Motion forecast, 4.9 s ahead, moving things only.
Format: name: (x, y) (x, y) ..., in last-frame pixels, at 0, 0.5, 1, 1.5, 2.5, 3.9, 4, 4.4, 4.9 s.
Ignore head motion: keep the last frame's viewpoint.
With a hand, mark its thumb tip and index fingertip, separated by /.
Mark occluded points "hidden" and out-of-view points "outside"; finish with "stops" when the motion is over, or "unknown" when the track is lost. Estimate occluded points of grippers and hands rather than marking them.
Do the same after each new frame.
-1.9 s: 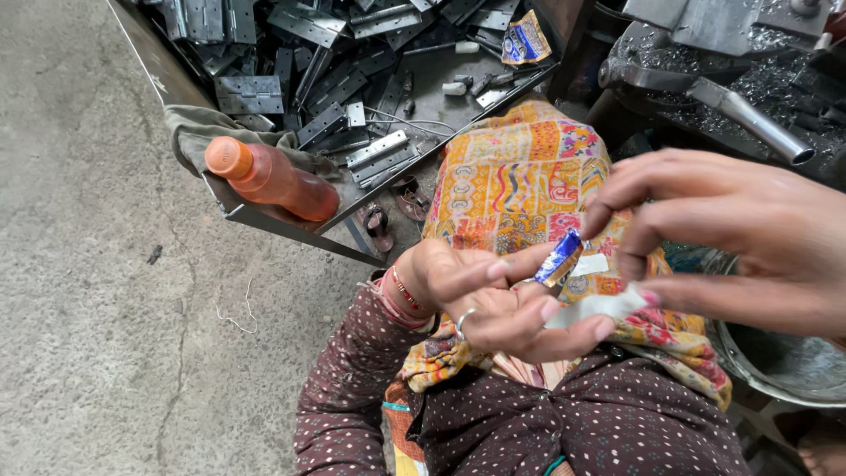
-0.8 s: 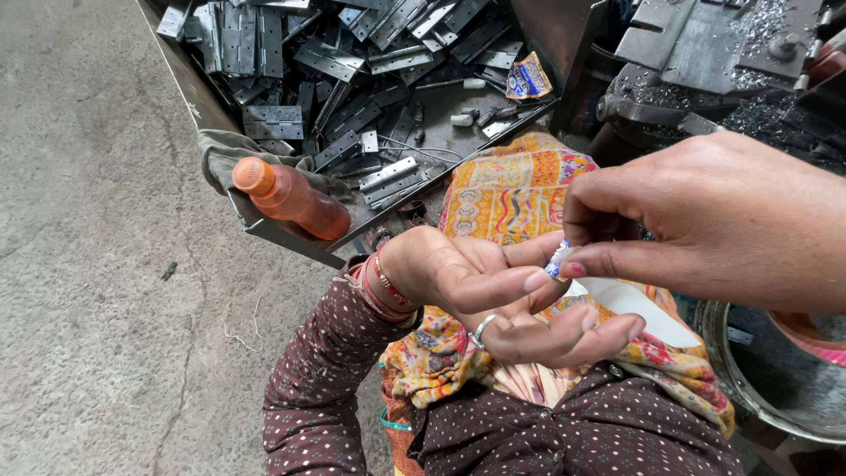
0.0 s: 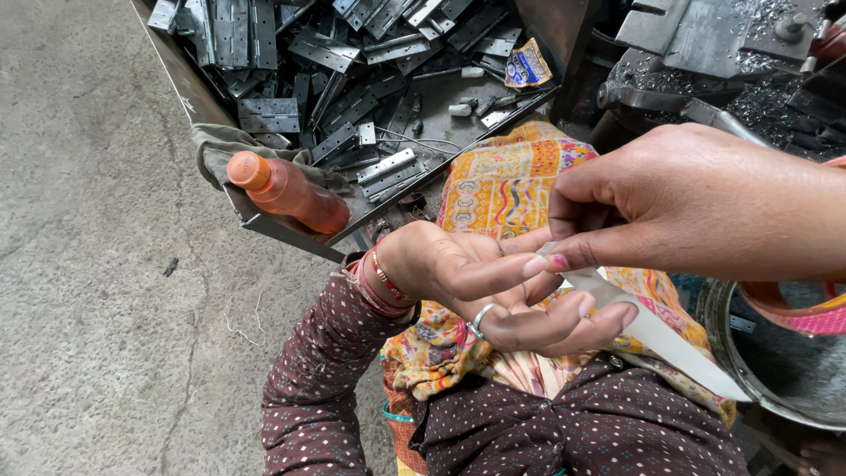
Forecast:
white tape strip / finger cap: (648, 331) (588, 294) (592, 334) (591, 342) (569, 310) (564, 318) (552, 318) (556, 324) (551, 302)
blue and orange wrapper piece: (557, 265) (556, 278) (556, 291) (565, 305) (584, 294) (594, 313) (581, 317) (594, 331) (584, 323)
left hand: (528, 219)/(597, 289) (524, 224)/(589, 294) (525, 257)/(592, 339) (526, 273)/(585, 331) (518, 286)/(574, 345) (576, 380)/(575, 325) (570, 342)/(574, 321) (575, 358)/(572, 341) (561, 336)/(581, 331)
right hand: (556, 263)/(577, 231) (554, 265)/(565, 229) (570, 319)/(564, 285) (591, 339)/(560, 303) (586, 334)/(562, 285) (563, 318)/(561, 284) (554, 316)/(559, 272) (599, 275)/(561, 324) (569, 303)/(548, 245)

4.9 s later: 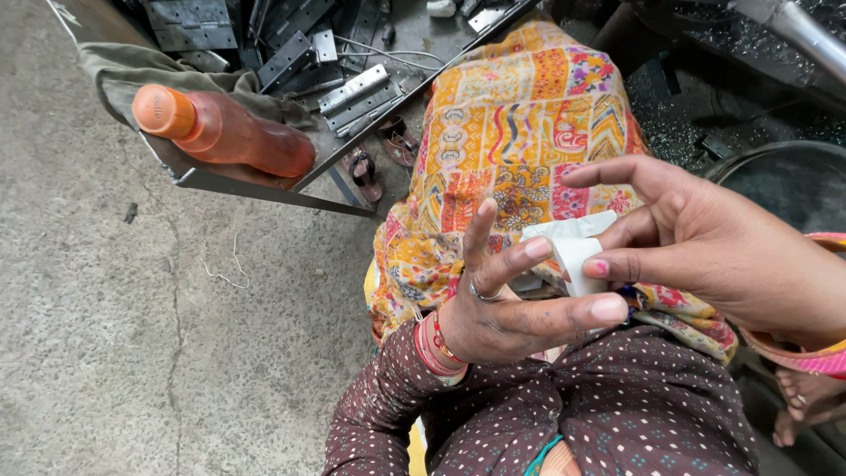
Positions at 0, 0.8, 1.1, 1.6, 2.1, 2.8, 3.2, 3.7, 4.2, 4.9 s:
white tape strip / finger cap: (579, 262) (576, 256) (586, 240) (566, 230) (579, 244) (594, 209) (587, 241) (558, 230) (559, 257) (550, 302)
blue and orange wrapper piece: (624, 294) (606, 278) (605, 258) (604, 215) (609, 248) hidden hidden hidden hidden hidden
left hand: (590, 302)/(621, 307) (573, 305)/(574, 289) (565, 269)/(567, 248) (556, 263)/(570, 233) (607, 270)/(600, 238) (559, 250)/(559, 225) (561, 247)/(576, 233) (560, 249)/(566, 222) (547, 280)/(542, 261) (562, 322)/(546, 310)
right hand: (601, 262)/(574, 186) (625, 294)/(619, 167) (623, 275)/(648, 195) (642, 271)/(616, 253) (601, 227)/(588, 183) (585, 247)/(570, 216) (622, 277)/(601, 259) (644, 249)/(666, 227) (594, 326)/(616, 245) (591, 330)/(589, 312)

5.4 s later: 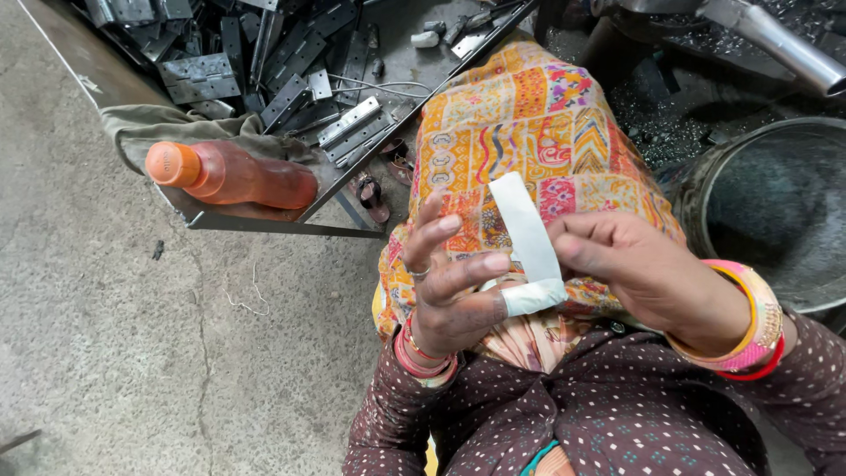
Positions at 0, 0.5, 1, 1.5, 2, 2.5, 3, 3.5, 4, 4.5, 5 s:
white tape strip / finger cap: (535, 284) (522, 266) (529, 261) (519, 264) (504, 244) (491, 241) (504, 251) (519, 282) (514, 261) (528, 263) (541, 265)
left hand: (532, 294)/(530, 300) (532, 277)/(517, 281) (526, 268)/(525, 264) (519, 287)/(529, 267) (516, 267)/(506, 249) (491, 253)/(490, 235) (513, 279)/(506, 253) (535, 299)/(519, 276) (504, 269)/(520, 228) (515, 270)/(521, 209) (517, 272)/(506, 258)
right hand: (561, 243)/(542, 267) (558, 272)/(556, 252) (553, 249)/(540, 221) (580, 284)/(546, 279) (573, 292)/(580, 233) (523, 271)/(528, 259) (525, 253)/(527, 238) (559, 258)/(522, 262) (533, 303)/(519, 217) (553, 273)/(521, 283) (549, 258)/(528, 289)

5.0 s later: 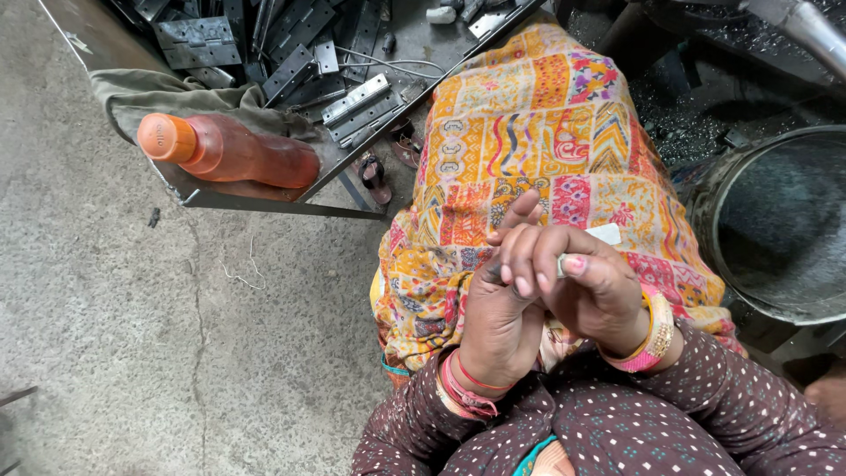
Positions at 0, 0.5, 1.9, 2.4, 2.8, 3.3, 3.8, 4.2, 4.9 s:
white tape strip / finger cap: (562, 266) (550, 264) (564, 215) (576, 218) (681, 134) (608, 164) (563, 153) (555, 124) (574, 57)
white tape finger cap: outside outside outside outside outside outside outside outside (586, 65)
left hand: (535, 272)/(524, 256) (526, 269)/(532, 245) (589, 293)/(571, 210) (598, 294)/(578, 211) (570, 305)/(561, 225) (488, 190)/(476, 154) outside outside (506, 98)/(514, 85)
right hand: (571, 259)/(546, 290) (572, 250)/(533, 271) (605, 186)/(556, 208) (609, 189)/(576, 212) (752, 118)/(688, 124) (650, 142)/(619, 146) (593, 128)/(564, 124) (593, 94)/(559, 91) (587, 50)/(577, 48)

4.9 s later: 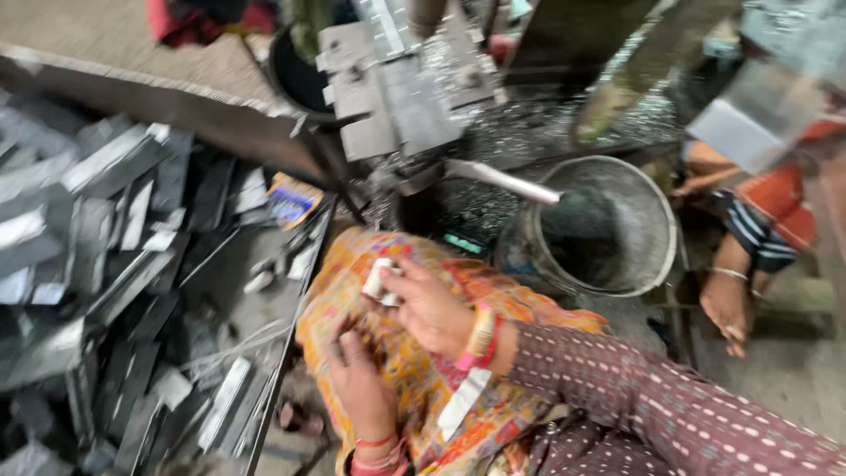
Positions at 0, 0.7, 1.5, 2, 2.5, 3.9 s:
white tape strip / finger cap: (377, 276) (302, 186) (271, 82) (258, 39) (259, 41) (272, 33)
white tape finger cap: (390, 297) (311, 218) (280, 95) (268, 48) (269, 50) (282, 44)
left hand: (351, 334)/(349, 316) (387, 336)/(386, 318) (380, 314)/(383, 300) (379, 315)/(387, 298) (375, 313)/(385, 297) (367, 316)/(379, 296)
right hand: (382, 269)/(374, 269) (323, 165)/(299, 158) unknown

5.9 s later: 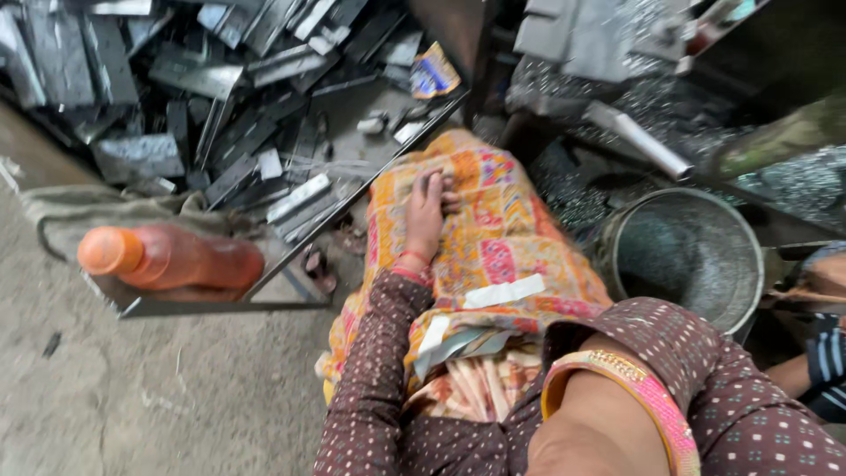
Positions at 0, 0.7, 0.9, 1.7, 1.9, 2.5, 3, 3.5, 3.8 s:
left hand: (435, 176)/(442, 168) (423, 175)/(436, 174) (434, 181)/(446, 188) (423, 171)/(439, 192) (412, 168)/(430, 189) (426, 148)/(432, 165) (420, 166)/(428, 176) (430, 166)/(434, 162) (421, 166)/(426, 162)
right hand: outside outside (502, 372)/(524, 320) (481, 276)/(504, 269) (478, 268)/(493, 259) (483, 235)/(495, 229) outside (460, 304)/(435, 280) (404, 181)/(393, 170)

